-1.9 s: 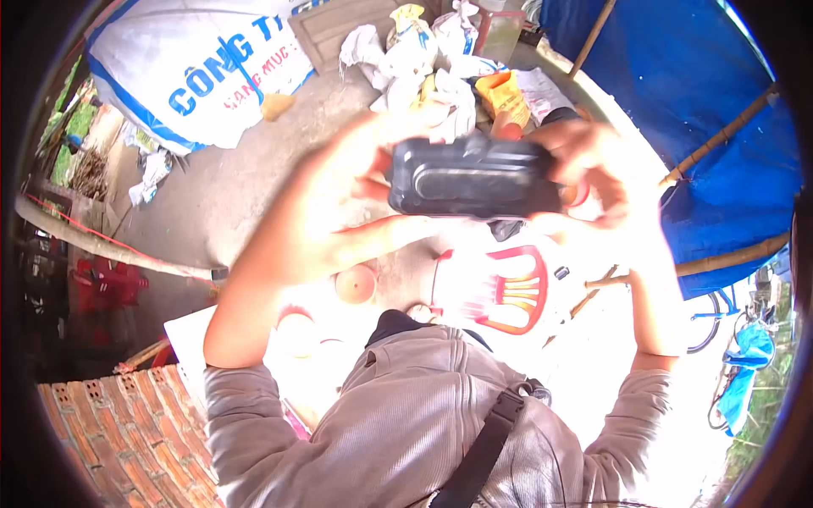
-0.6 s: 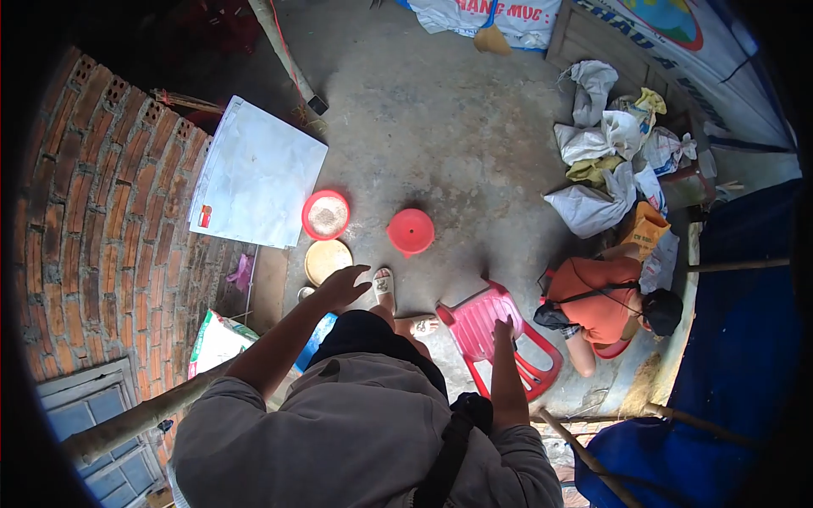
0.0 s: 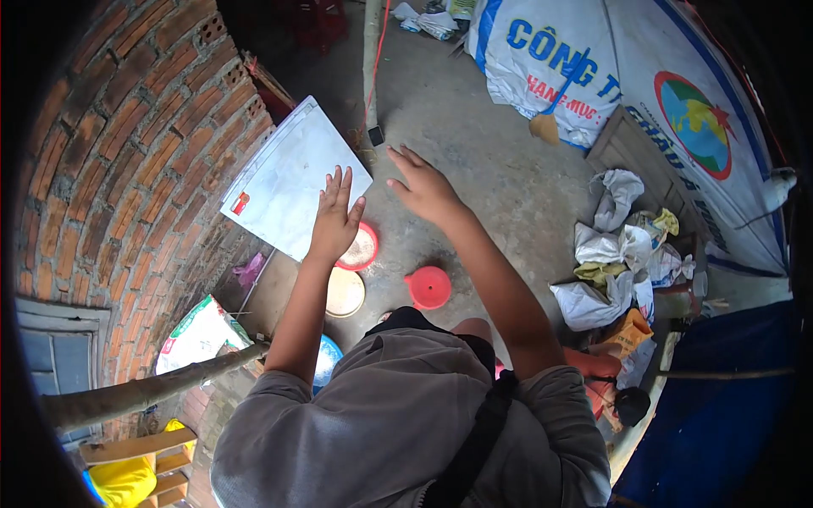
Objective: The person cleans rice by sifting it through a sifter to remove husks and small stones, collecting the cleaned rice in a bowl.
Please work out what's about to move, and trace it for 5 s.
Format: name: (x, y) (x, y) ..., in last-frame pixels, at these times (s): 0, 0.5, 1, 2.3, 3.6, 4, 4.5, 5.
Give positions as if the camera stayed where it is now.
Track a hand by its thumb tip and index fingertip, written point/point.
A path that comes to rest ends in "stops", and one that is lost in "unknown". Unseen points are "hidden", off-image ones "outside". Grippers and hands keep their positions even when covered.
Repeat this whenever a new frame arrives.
right hand: (392, 182)/(395, 148) (395, 233)/(375, 209) (366, 202)/(348, 185) (363, 206)/(352, 196) (340, 237)/(331, 223) (360, 258)/(349, 248) (348, 267)/(343, 265) (354, 237)/(353, 229)

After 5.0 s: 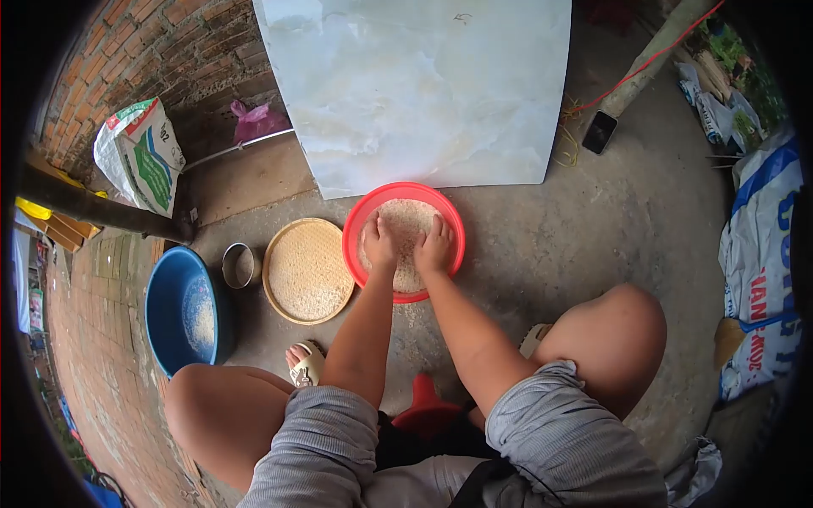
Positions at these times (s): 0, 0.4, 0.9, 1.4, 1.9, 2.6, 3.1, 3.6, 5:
left hand: (380, 219)/(379, 213) (390, 227)/(386, 217) (393, 226)/(392, 218) (379, 227)/(391, 219) (375, 224)/(385, 231) (385, 208)/(392, 221) (399, 199)/(402, 213) (402, 195)/(393, 205) (387, 244)/(382, 239)
right hand: (423, 232)/(436, 216) (421, 224)/(424, 220) (423, 223)/(419, 224) (422, 226)/(413, 229) (426, 225)/(414, 230) (428, 217)/(418, 225) (431, 222)/(426, 227) (419, 224)/(415, 227) (418, 247)/(422, 232)

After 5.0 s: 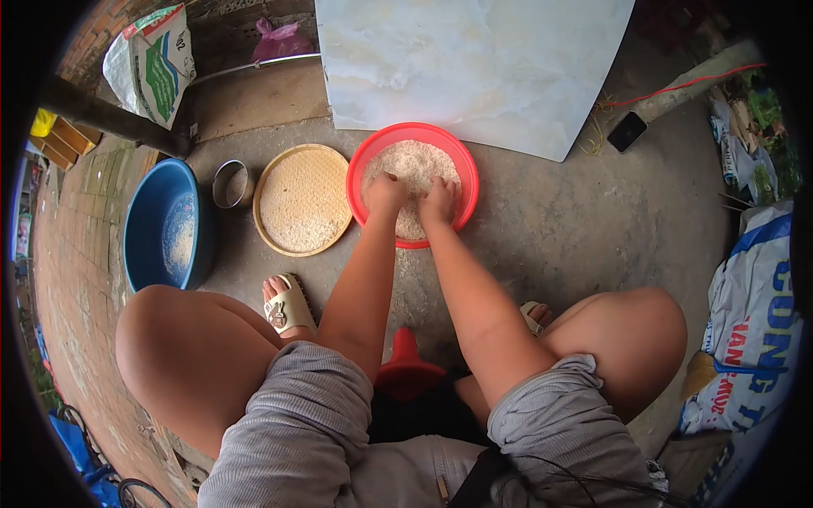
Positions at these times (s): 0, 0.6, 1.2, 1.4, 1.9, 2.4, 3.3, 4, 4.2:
red plastic basin of rice: (412, 184) (412, 184) (412, 184) (412, 184) (412, 184) (412, 184) (410, 186) (500, 202) (500, 203)
left hand: (394, 184)/(389, 178) (413, 158)/(418, 166) (453, 166)/(454, 170) (402, 163)/(424, 166) (418, 140)/(435, 135) (438, 168)/(439, 163) (328, 169)/(334, 160) (410, 167)/(419, 174) (332, 202)/(354, 198)
right hand: (426, 193)/(434, 179) (430, 162)/(426, 169) (449, 176)/(440, 170) (421, 173)/(426, 169) (421, 168)/(435, 168) (412, 179)/(430, 161) (456, 157)/(471, 146) (512, 194)/(531, 185) (462, 195)/(480, 181)

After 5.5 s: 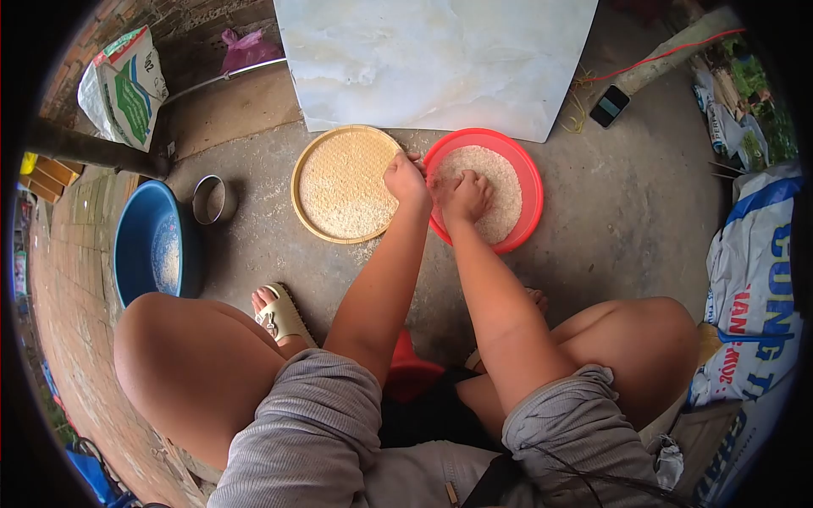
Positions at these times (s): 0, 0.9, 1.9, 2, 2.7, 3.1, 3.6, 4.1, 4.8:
left hand: (400, 153)/(417, 156) (449, 167)/(457, 165) (421, 147)/(443, 146) (410, 146)/(431, 143) (356, 181)/(363, 171) (337, 171)/(350, 162) (336, 160)/(341, 167) (378, 125)/(387, 119) (449, 167)/(451, 168)
right hand: (458, 180)/(465, 174) (478, 176)/(465, 174) (458, 146)/(454, 166) (446, 139)/(439, 155) (377, 159)/(367, 161) (393, 143)/(382, 152) (372, 149)/(375, 160) (436, 137)/(430, 133) (496, 186)/(502, 189)

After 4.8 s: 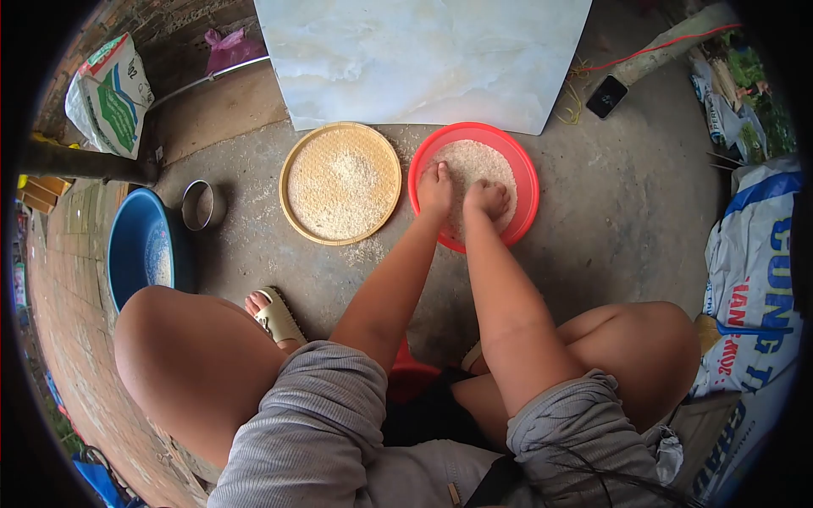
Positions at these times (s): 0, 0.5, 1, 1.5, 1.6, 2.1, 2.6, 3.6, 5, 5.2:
round woven bamboo sifter: (340, 183) (340, 183) (340, 183) (340, 183) (340, 183) (340, 183) (340, 183) (340, 183) (294, 45) (308, 36)
left hand: (440, 164)/(443, 164) (447, 171)/(455, 176) (450, 160)/(461, 162) (415, 139)/(431, 138) (401, 135)/(417, 133) (340, 160)/(351, 154) (325, 157)/(346, 156) (294, 195)/(277, 196) (161, 62)/(178, 45) (159, 58)/(173, 41)
right hand: (489, 182)/(496, 185) (479, 182)/(472, 187) (484, 172)/(468, 163) (454, 145)/(433, 138) (439, 136)/(417, 131) (370, 152)/(362, 154) (376, 139)/(354, 153) (372, 173)/(404, 155) outside outside

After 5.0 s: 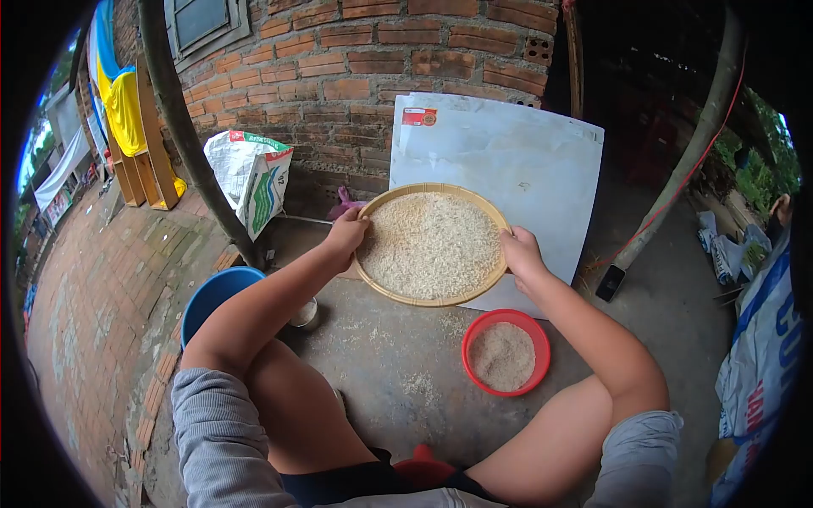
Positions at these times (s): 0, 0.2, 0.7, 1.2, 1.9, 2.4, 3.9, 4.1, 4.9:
left hand: (370, 218)/(376, 213) (371, 215)/(375, 209) (363, 223)/(365, 217) (360, 226)/(363, 219) (357, 219)/(363, 211) (356, 229)/(362, 220) (364, 216)/(365, 205) (360, 228)/(363, 218) (367, 227)/(371, 217)
right hand: (500, 229)/(492, 239) (501, 224)/(494, 230) (494, 221)/(486, 226) (488, 227)/(486, 231) (485, 232)/(486, 235) (483, 228)/(480, 235) (490, 230)/(484, 232) stops

